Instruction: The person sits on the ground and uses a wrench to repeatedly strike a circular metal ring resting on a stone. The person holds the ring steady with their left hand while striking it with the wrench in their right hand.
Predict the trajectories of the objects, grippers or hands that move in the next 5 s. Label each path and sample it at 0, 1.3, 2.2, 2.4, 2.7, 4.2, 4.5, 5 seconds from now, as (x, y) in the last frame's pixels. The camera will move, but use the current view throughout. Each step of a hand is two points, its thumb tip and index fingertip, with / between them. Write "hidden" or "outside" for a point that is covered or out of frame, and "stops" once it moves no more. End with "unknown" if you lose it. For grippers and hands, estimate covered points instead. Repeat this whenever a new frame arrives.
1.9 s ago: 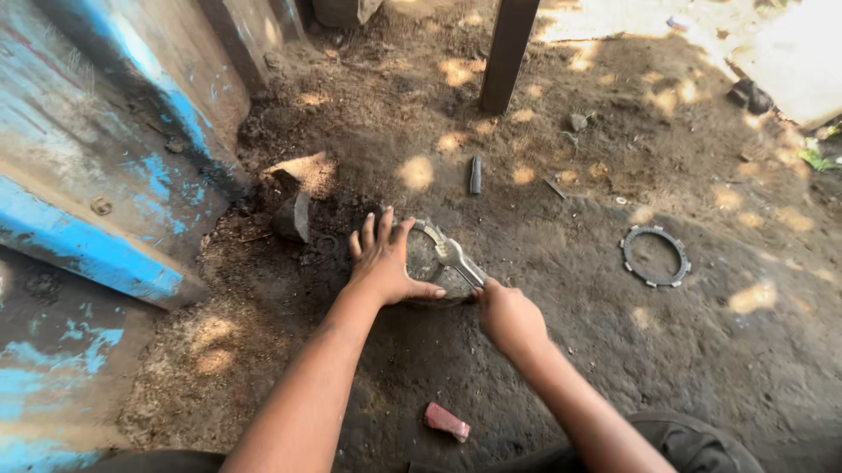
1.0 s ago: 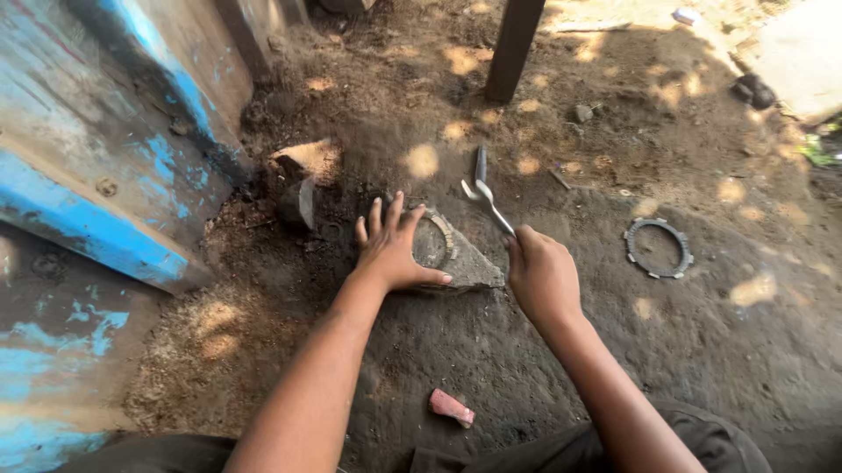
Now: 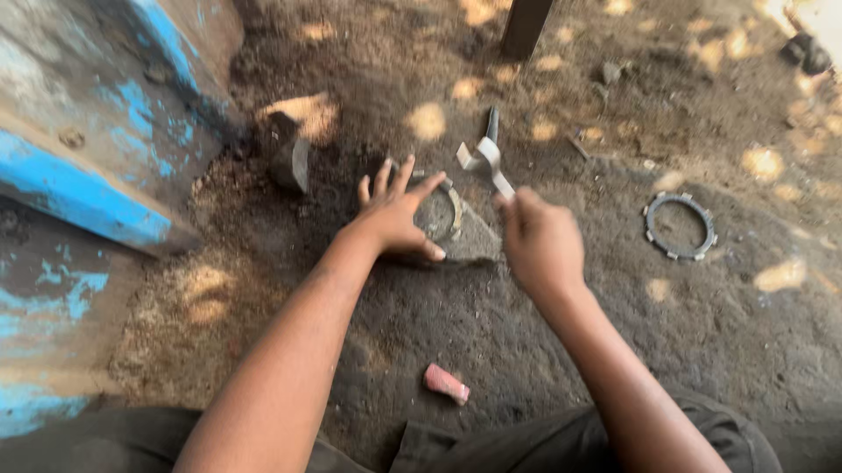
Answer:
silver open-ended wrench: (508, 193) (510, 239) (492, 260) (516, 199) (500, 215) (533, 213) (530, 226) (487, 240)
left hand: (437, 265)/(443, 175) (436, 264)/(440, 174) (436, 264)/(440, 175) (434, 265)/(439, 175) (431, 265)/(438, 176) (444, 251)/(419, 161) (438, 234)/(410, 145) (436, 258)/(420, 173)
right hand: (495, 216)/(509, 236) (492, 227)/(505, 243) (489, 237)/(502, 254) (493, 219)/(501, 238) (483, 218)/(500, 233) (520, 213)/(534, 231) (518, 233)/(525, 221) (484, 238)/(499, 245)

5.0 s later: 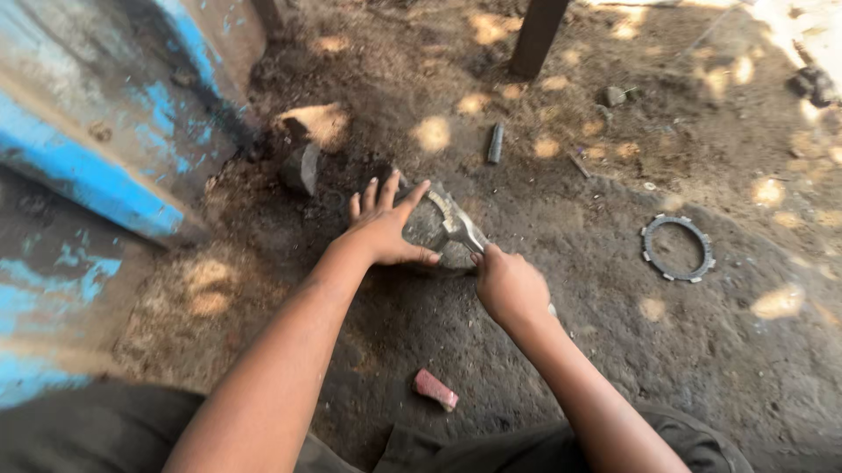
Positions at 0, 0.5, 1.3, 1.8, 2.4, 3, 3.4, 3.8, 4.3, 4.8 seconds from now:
silver open-ended wrench: (487, 251) (503, 208) (511, 216) (498, 231) (512, 236) (511, 213) (489, 265) (494, 260) (506, 228) (506, 245)
left hand: (435, 266)/(425, 183) (439, 267)/(430, 179) (441, 264)/(430, 175) (437, 265)/(428, 176) (430, 272)/(444, 189) stops
right hand: (484, 249)/(498, 257) (494, 223)/(500, 227) (495, 216)/(503, 237) (481, 231)/(496, 242) (499, 226)/(510, 238) (493, 227)/(507, 246) (483, 251)/(502, 262) (477, 253)/(494, 265) (495, 229)/(508, 246) (491, 251)/(510, 260)

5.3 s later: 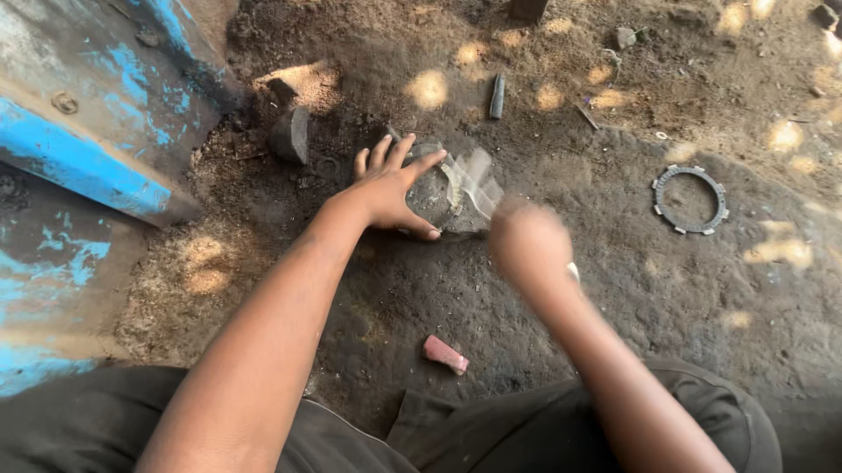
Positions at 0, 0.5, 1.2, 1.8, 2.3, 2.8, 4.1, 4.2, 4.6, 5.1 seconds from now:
silver open-ended wrench: (505, 218) (507, 207) (537, 169) (534, 157) (501, 229) (513, 198) (466, 210) (447, 213) (374, 212) (377, 210)
left hand: (432, 245)/(443, 154) (434, 243)/(439, 151) (443, 237)/(439, 145) (441, 236)/(438, 145) (438, 239)/(438, 147) (436, 244)/(437, 151) (463, 252)/(462, 244) (453, 237)/(457, 225) (367, 234)/(367, 244) (382, 224)/(384, 227)
right hand: (498, 195)/(505, 210) (496, 210)/(508, 224) (522, 175)/(528, 201) (515, 164)/(518, 188) (492, 225)/(508, 239) (512, 206)/(515, 214) (528, 183)/(472, 186) (478, 196)/(461, 200) (468, 220)/(449, 180) (445, 226)/(451, 210)

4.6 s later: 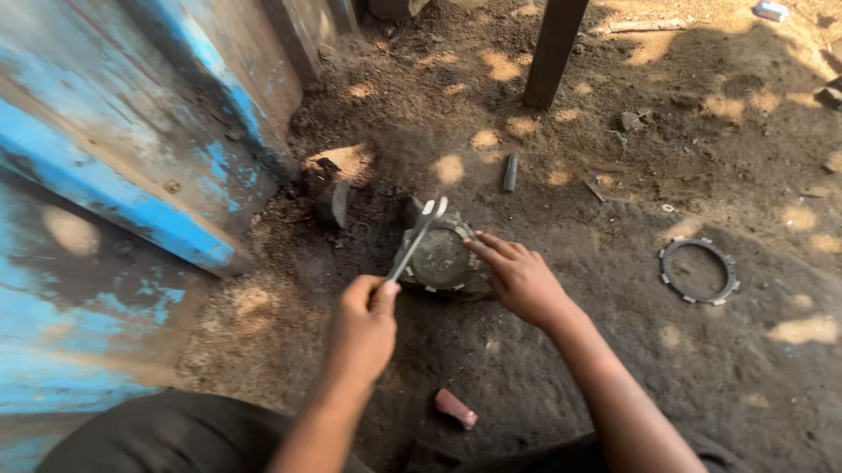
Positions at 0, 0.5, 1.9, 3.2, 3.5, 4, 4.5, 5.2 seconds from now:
silver open-ended wrench: (399, 268) (401, 267) (443, 278) (392, 280) (414, 282) (415, 299) (397, 277) (397, 278)
toothed metal ring: (439, 255) (452, 247) (457, 256) (459, 244) (453, 244) (444, 245) stops
left hand: (391, 288)/(391, 297) (405, 279)/(407, 282) (433, 288)/(459, 281) (399, 278)/(402, 299) (415, 290)/(415, 297) (417, 296)/(412, 300) (405, 288)/(401, 286) (404, 285)/(399, 292)
right hand: (486, 278)/(469, 241) (464, 282)/(470, 268) (482, 304)/(497, 235) (464, 288)/(494, 223) (470, 288)/(492, 224) (469, 287)/(486, 228) (469, 286)/(485, 229) (464, 288)/(490, 219)

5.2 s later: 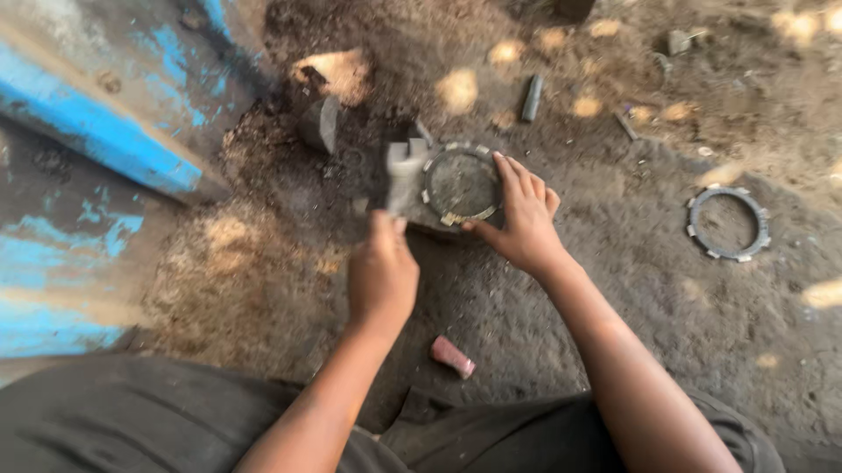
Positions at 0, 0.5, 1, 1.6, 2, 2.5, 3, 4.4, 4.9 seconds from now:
silver open-ended wrench: (392, 217) (408, 240) (378, 222) (383, 221) (400, 227) (367, 201) (388, 195) (368, 187) (379, 241)
left hand: (400, 226)/(394, 233) (411, 247)/(405, 253) (386, 228)/(384, 240) (388, 232)/(386, 235) (404, 242)/(399, 245) (371, 204)/(365, 216) (380, 211)/(378, 213) (376, 206)/(371, 220) (383, 233)/(375, 244)
right hand: (465, 231)/(499, 156) (449, 234)/(488, 158) (454, 238)/(485, 157) (457, 233)/(483, 158) (450, 229)/(490, 153) (445, 224)/(486, 156) (452, 226)/(490, 157) stops

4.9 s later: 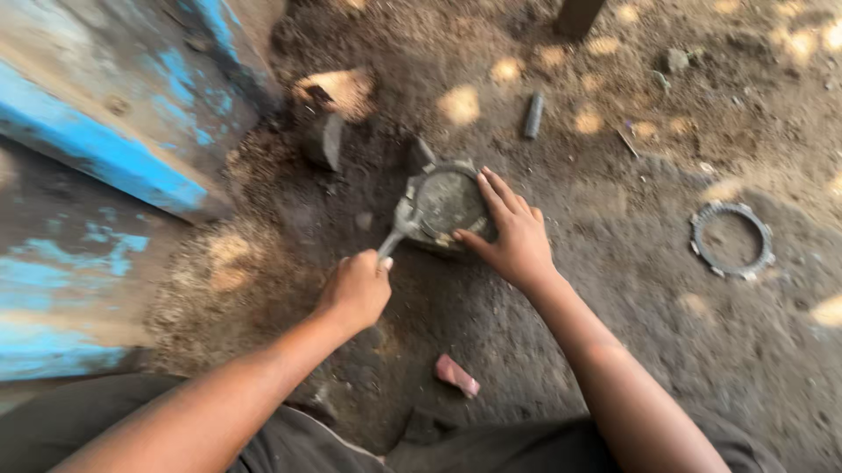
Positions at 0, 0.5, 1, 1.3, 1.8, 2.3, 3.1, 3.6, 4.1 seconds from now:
silver open-ended wrench: (382, 256) (384, 213) (397, 239) (381, 249) (399, 238) (397, 258) (401, 206) (500, 197) (510, 205)
left hand: (386, 248)/(377, 259) (399, 232)/(393, 253) (403, 246)/(398, 268) (394, 236)/(394, 260) (408, 240)/(402, 255) (414, 248)/(402, 273) (402, 200)/(419, 224) (446, 236)/(457, 203) (398, 242)/(418, 238)
right hand: (457, 239)/(485, 174) (460, 237)/(482, 174) (461, 235)/(488, 184) (454, 244)/(476, 186) (450, 243)/(474, 189) (451, 243)/(482, 175) (436, 248)/(454, 201) (495, 217)/(486, 206) (512, 202)/(492, 216)

